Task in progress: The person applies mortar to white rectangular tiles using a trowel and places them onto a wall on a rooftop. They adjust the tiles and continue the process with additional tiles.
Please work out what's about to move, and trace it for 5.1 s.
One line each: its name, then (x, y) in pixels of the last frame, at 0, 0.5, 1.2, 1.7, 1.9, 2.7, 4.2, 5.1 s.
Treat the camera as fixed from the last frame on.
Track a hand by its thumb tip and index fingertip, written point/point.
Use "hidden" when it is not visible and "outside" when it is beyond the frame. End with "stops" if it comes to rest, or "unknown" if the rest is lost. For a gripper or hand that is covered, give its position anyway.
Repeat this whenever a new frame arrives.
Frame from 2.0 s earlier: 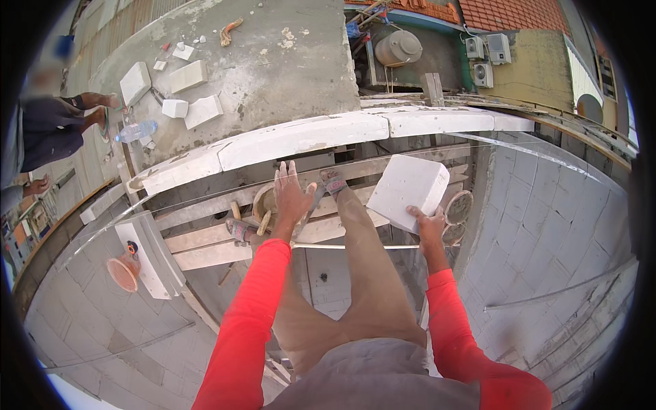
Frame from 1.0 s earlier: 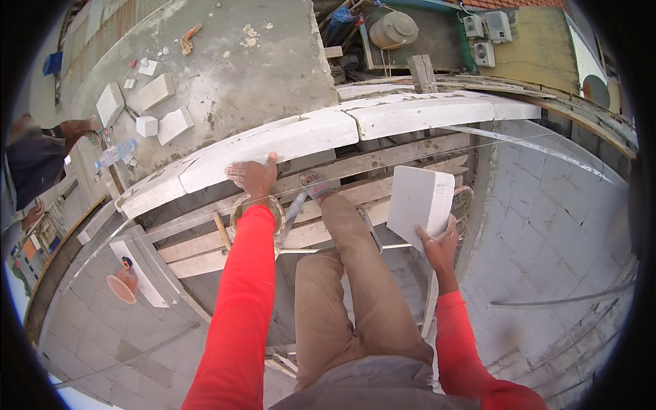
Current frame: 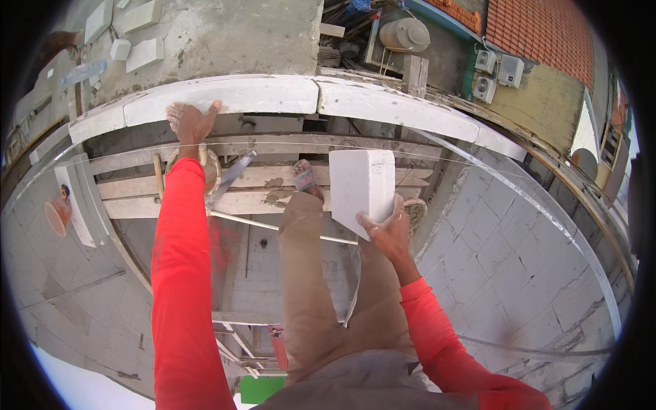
white rectangular block: (362, 191) (356, 198) (261, 226) (239, 240) (244, 248) (228, 217) (234, 217) (221, 212)
wooden-handled trowel: (204, 159) (204, 159) (204, 159) (204, 159) (206, 164) (202, 187) (206, 170) (181, 197)
left hand: (218, 104)/(171, 105) (216, 105)/(176, 108) (287, 246)/(251, 203) (245, 256)/(234, 253) (242, 269)/(245, 264) (226, 241)/(229, 222) (231, 243)/(234, 225) (222, 235)/(223, 217)
right hand: (362, 216)/(387, 198) (363, 233)/(381, 200) (290, 231)/(282, 217) (211, 169)/(206, 156) (217, 154)/(215, 147) (216, 185)/(211, 176) (215, 164)/(219, 158) (212, 191)/(199, 178)

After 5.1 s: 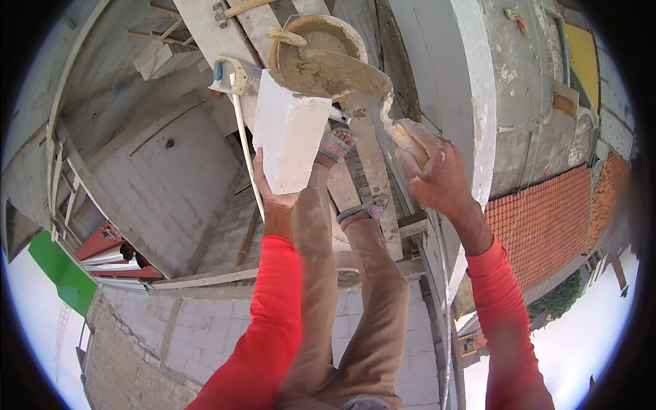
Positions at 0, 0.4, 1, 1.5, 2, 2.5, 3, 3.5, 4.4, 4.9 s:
white rectangular block: (291, 130) (252, 146) (291, 129) (309, 131) (267, 128) (245, 175) (430, 320) (502, 358) (516, 370) (483, 345)
wooden-handled trowel: (381, 100) (327, 79) (378, 93) (352, 146) (372, 122) (380, 98) hidden hidden hidden hidden
left hand: (257, 151)/(279, 135) (219, 168)/(229, 156) (283, 162)/(256, 127) (314, 156)/(271, 133) (278, 152)/(245, 147) (240, 225)/(170, 189) (405, 382)/(393, 344) (491, 396)/(535, 376) (512, 386)/(544, 368) (480, 351)/(496, 341)
right hand: (403, 155)/(404, 121) (339, 91)/(346, 83) (405, 128)/(402, 103) (376, 173)/(377, 145) (375, 159)/(380, 149) (370, 249)/(376, 243) (386, 341)/(385, 340) outside outside (375, 384)/(376, 384)

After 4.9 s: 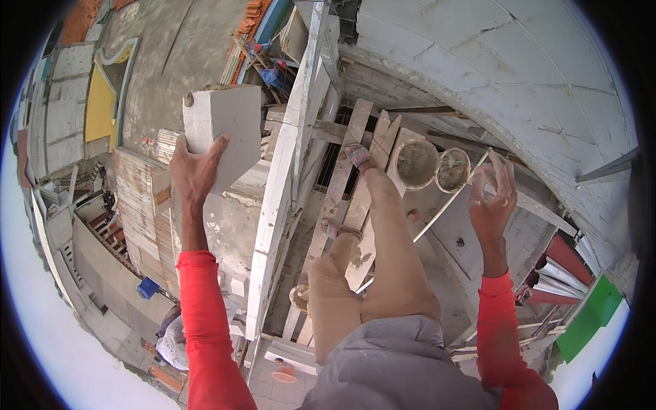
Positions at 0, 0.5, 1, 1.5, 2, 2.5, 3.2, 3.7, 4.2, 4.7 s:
white rectangular block: (223, 133) (294, 65) (303, 41) (306, 42) (311, 34) (313, 24) (316, 23) (316, 19) stops
left hand: (225, 138)/(198, 140) (295, 54)/(272, 51) (300, 48)/(286, 44) (297, 40)/(277, 42) (306, 38)/(291, 40) (313, 20)/(310, 20) (309, 21)/(306, 22) (303, 28)/(294, 33) (309, 28)/(301, 27) (314, 21)/(305, 25)
right hand: (483, 174)/(491, 155) (437, 256)/(439, 251) (432, 255)/(431, 253) (402, 171)/(404, 170) (322, 24)/(318, 37) (326, 12)/(324, 21) (335, 16)/(334, 24) (315, 25)/(326, 30) (319, 23)/(328, 26) (338, 24)/(339, 25)

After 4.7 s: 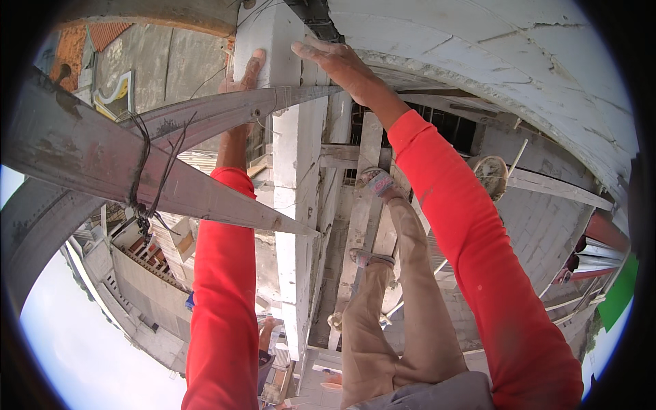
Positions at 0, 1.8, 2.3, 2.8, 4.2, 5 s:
white rectangular block: (270, 46) (297, 47) (294, 43) (283, 43) stops
left hand: (260, 55)/(257, 58) (249, 106)/(256, 103) (265, 79)/(262, 77) (251, 111)/(247, 107) (275, 337)/(277, 326) (329, 335)/(330, 328)
right hand: (294, 51)/(305, 41) (284, 42)/(306, 43) (288, 45)/(305, 51) (284, 41)/(300, 41) (429, 252)/(439, 238) (475, 248)/(481, 223)

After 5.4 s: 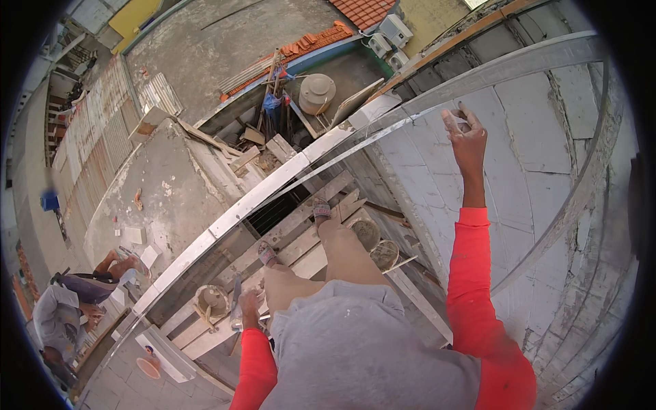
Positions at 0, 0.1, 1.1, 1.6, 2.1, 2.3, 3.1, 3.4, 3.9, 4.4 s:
left hand: (253, 287)/(256, 286) (257, 294)/(260, 292) (276, 316)/(277, 317) (242, 320)/(243, 315) (242, 323)/(242, 319) (254, 318)/(254, 314) (263, 323)/(263, 323) (274, 330)/(277, 327) (276, 327)/(279, 325) (302, 312)/(303, 315)
right hand: (446, 114)/(458, 107) (443, 97)/(452, 99) (443, 92)/(452, 101) (457, 80)/(463, 79) (445, 76)/(450, 76) (425, 85)/(434, 83) (421, 111)/(434, 105) (377, 197)/(381, 190) (320, 196)/(324, 197) (311, 185)/(313, 180)

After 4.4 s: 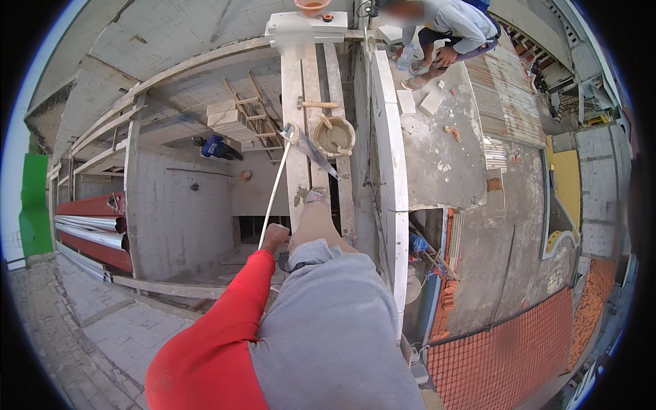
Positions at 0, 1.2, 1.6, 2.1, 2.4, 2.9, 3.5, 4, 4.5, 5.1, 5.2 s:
left hand: (286, 238)/(282, 236) (270, 232)/(274, 233) (270, 221)/(273, 218) (271, 229)/(271, 228) (270, 234)/(269, 229) (234, 300)/(237, 294) (248, 301)/(251, 296) (262, 304)/(265, 299) (268, 311)/(271, 304) (285, 333)/(285, 328) (290, 334)/(290, 328)
right hand: (389, 321)/(390, 323) (387, 309)/(387, 312) (376, 307)/(375, 309) (366, 302)/(366, 304) (365, 301)/(368, 302) (366, 307)/(366, 308) (369, 307)/(371, 308) (375, 306)/(377, 309) (385, 285)/(386, 287) (391, 174)/(392, 172) (386, 245)/(385, 247)

